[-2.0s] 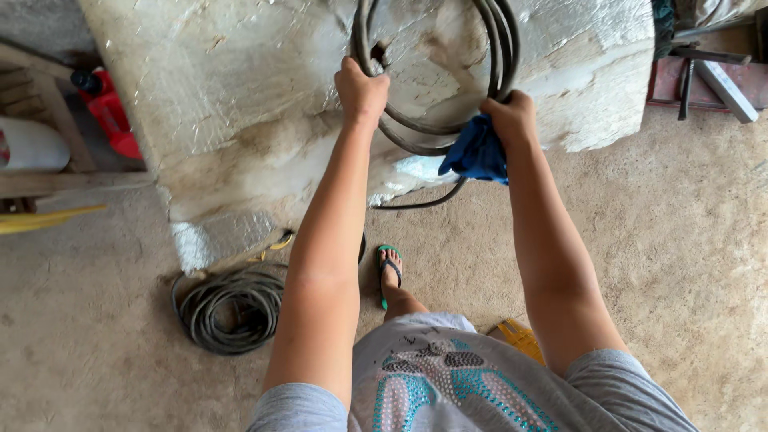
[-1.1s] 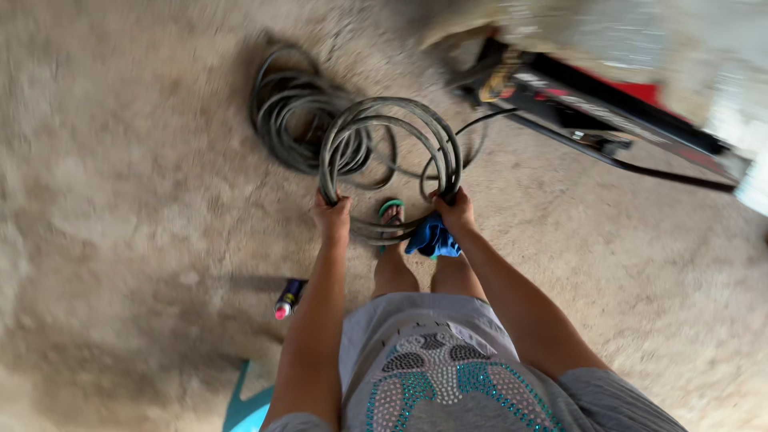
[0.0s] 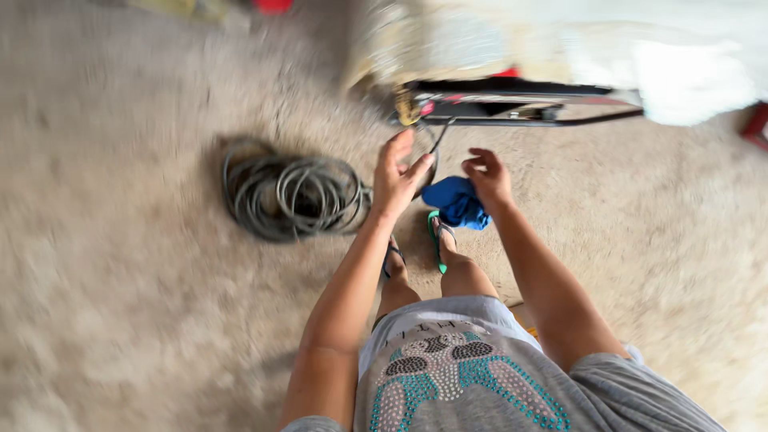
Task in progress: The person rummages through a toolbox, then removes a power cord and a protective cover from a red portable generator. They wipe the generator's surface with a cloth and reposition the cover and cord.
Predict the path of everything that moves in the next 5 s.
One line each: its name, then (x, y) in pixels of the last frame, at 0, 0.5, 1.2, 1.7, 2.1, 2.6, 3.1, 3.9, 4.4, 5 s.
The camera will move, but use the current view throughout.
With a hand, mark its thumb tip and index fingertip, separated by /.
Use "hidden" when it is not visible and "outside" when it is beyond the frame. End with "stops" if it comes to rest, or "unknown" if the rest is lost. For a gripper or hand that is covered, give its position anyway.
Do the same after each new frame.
silver foil protective cover: (552, 46) outside outside outside outside outside outside (245, 144) (219, 247) (218, 253)
blue cloth: (456, 202) (562, 155) (636, 67) outside (626, 8) outside outside (314, 182) (246, 261) (296, 259)
left hand: (429, 160)/(408, 135) (465, 65)/(463, 65) outside outside outside outside (144, 18)/outside (207, 324)/(200, 314) (188, 424)/(181, 418) (215, 382)/(228, 359)
right hand: (464, 167)/(470, 152) (602, 110)/(582, 104) (707, 6)/(667, 17) outside outside outside outside (280, 124)/(283, 125) (194, 229)/(205, 227) (245, 231)/(257, 237)

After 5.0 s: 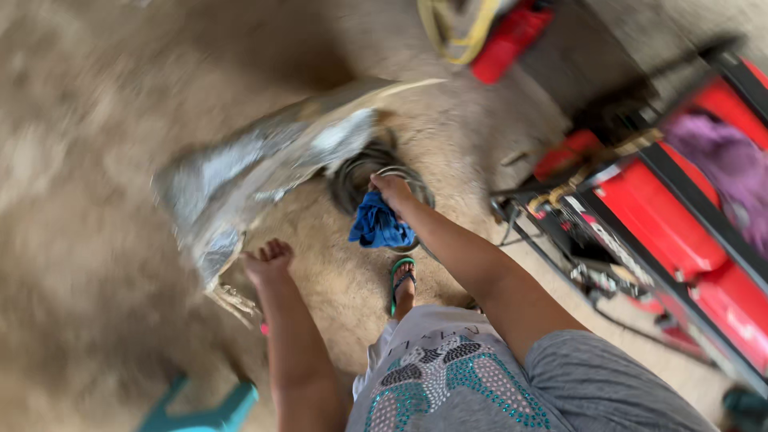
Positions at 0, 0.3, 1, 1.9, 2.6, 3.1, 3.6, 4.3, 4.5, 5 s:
blue cloth: (379, 222) (467, 203) (728, 292) outside (706, 242) (608, 192) (634, 163) (609, 157) stops
purple cloth: (726, 168) (726, 168) (726, 168) outside (752, 202) (753, 205) (764, 186) (728, 137) (712, 121) (731, 134)
left hand: (239, 249)/(260, 243) (449, 196)/(451, 188) (720, 197)/(735, 180) outside (700, 233)/(689, 216) (619, 167)/(604, 158) (666, 129)/(664, 107) (646, 130)/(637, 107) (647, 132)/(637, 108) (647, 125)/(622, 109)
right hand: (372, 174)/(370, 185) (496, 173)/(481, 176) (757, 295)/(752, 285) outside (724, 253)/(714, 244) (685, 198)/(699, 184) (761, 184)/outside (696, 156)/(699, 131) (715, 138)/(721, 121) (696, 162)/(700, 154)

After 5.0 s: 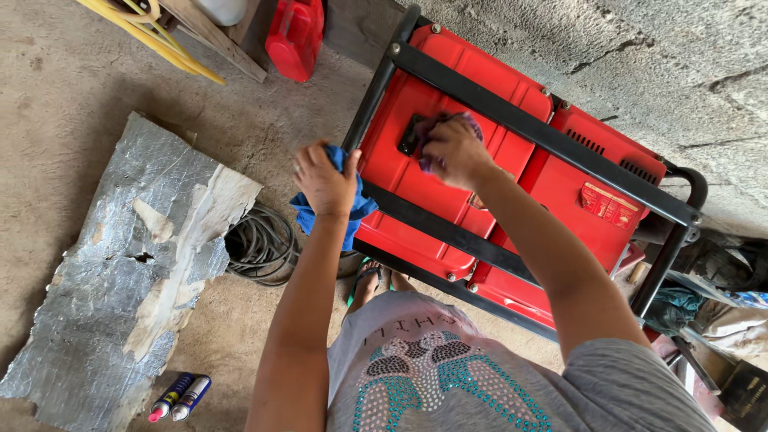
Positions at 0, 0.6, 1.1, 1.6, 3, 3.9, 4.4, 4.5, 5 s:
purple cloth: (449, 132) (452, 129) (475, 166) (417, 176) (471, 150) (445, 119) (437, 110) (434, 109) (424, 110)
right hand: (431, 168)/(428, 161) (427, 175)/(417, 169) (473, 183)/(477, 161) (413, 193)/(406, 160) (469, 170)/(460, 157) (397, 141)/(391, 120) (383, 118)/(385, 101) (379, 130)/(384, 121) (373, 154)/(371, 145)

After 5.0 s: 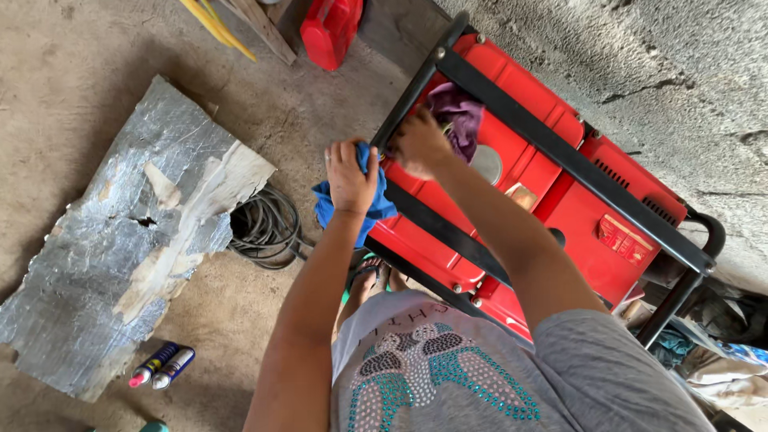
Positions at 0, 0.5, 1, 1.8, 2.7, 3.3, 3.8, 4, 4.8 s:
blue cloth: (353, 198) (305, 238) (300, 270) (299, 268) (350, 272) (323, 276) (305, 275) (293, 280) (349, 291)
purple cloth: (455, 118) (456, 120) (392, 178) (401, 186) (510, 265) (408, 232) (396, 216) (390, 209) (439, 285)
left hand: (375, 148)/(360, 142) (263, 221)/(262, 216) (258, 269)/(259, 261) (266, 260)/(269, 255) (332, 246)/(332, 237) (296, 258)/(298, 250) (272, 263)/(268, 255) (273, 286)/(255, 265) (337, 287)/(327, 264)
right hand: (397, 154)/(396, 145) (396, 153)/(392, 148) (384, 200)/(370, 169) (372, 190)/(383, 161) (482, 268)/(501, 252) (394, 246)/(408, 220) (354, 222)/(352, 198) (357, 238)/(349, 209) (434, 300)/(429, 270)

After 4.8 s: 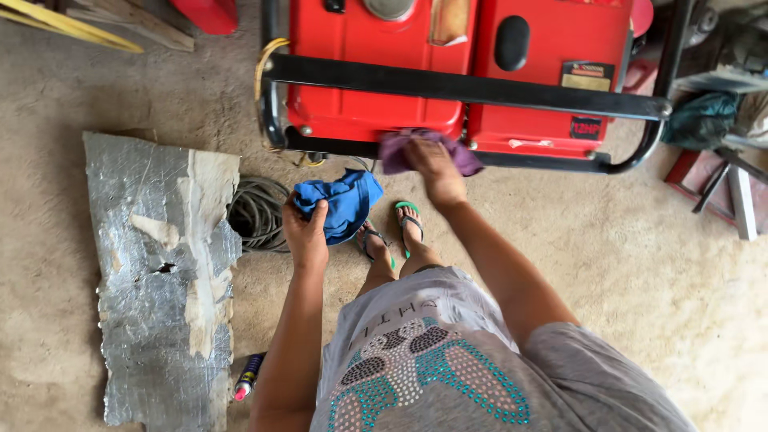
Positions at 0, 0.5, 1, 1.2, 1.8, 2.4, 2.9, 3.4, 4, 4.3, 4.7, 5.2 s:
blue cloth: (341, 203) (360, 210) (360, 225) (362, 229) (324, 348) outside (372, 424) (372, 424) (372, 424) hidden hidden hidden
purple cloth: (426, 152) (395, 149) (381, 150) (329, 151) (317, 311) (333, 380) (301, 359) (363, 195) (352, 120) (306, 111) (340, 114) (300, 108)
left hand: (324, 203)/(305, 190) (338, 205)/(325, 199) (340, 227)/(333, 223) (341, 235)/(336, 236) (315, 367)/(317, 371) outside (300, 367)/(306, 351) (350, 205)/(341, 198) (349, 178)/(336, 180) (338, 167)/(323, 138) (324, 148)/(320, 102) (326, 138)/(308, 104)
right hand: (430, 171)/(408, 143) (397, 162)/(375, 143) (392, 172)/(367, 150) (348, 153)/(312, 144) (314, 303)/(292, 309) (321, 377)/(309, 385) (321, 358)/(288, 363) (389, 188)/(357, 194) (368, 148)/(344, 111) (331, 146)/(306, 105) (364, 143)/(348, 115) (333, 133)/(312, 100)

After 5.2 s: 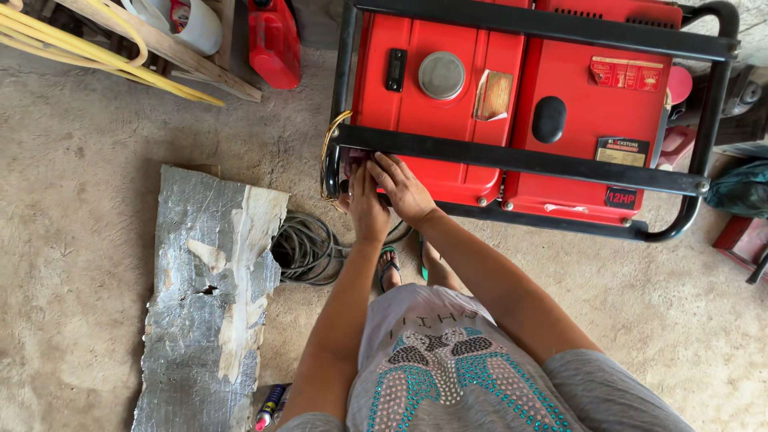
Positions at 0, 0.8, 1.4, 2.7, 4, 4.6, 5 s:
purple cloth: (360, 166) (377, 165) (387, 146) (391, 146) (459, 168) (460, 153) (417, 88)
left hand: (378, 191)/(368, 163) (390, 172)/(374, 160) (373, 165)/(369, 168) (383, 175)/(387, 157) (456, 195)/(461, 180) (456, 165)/(452, 156) (359, 157)/(346, 154)
right hand: (386, 188)/(372, 161) (378, 128)/(367, 126) (395, 116)/(395, 111) (417, 108)/(416, 101) (478, 130)/(461, 128) (463, 176)/(459, 140) (409, 102)/(396, 85)

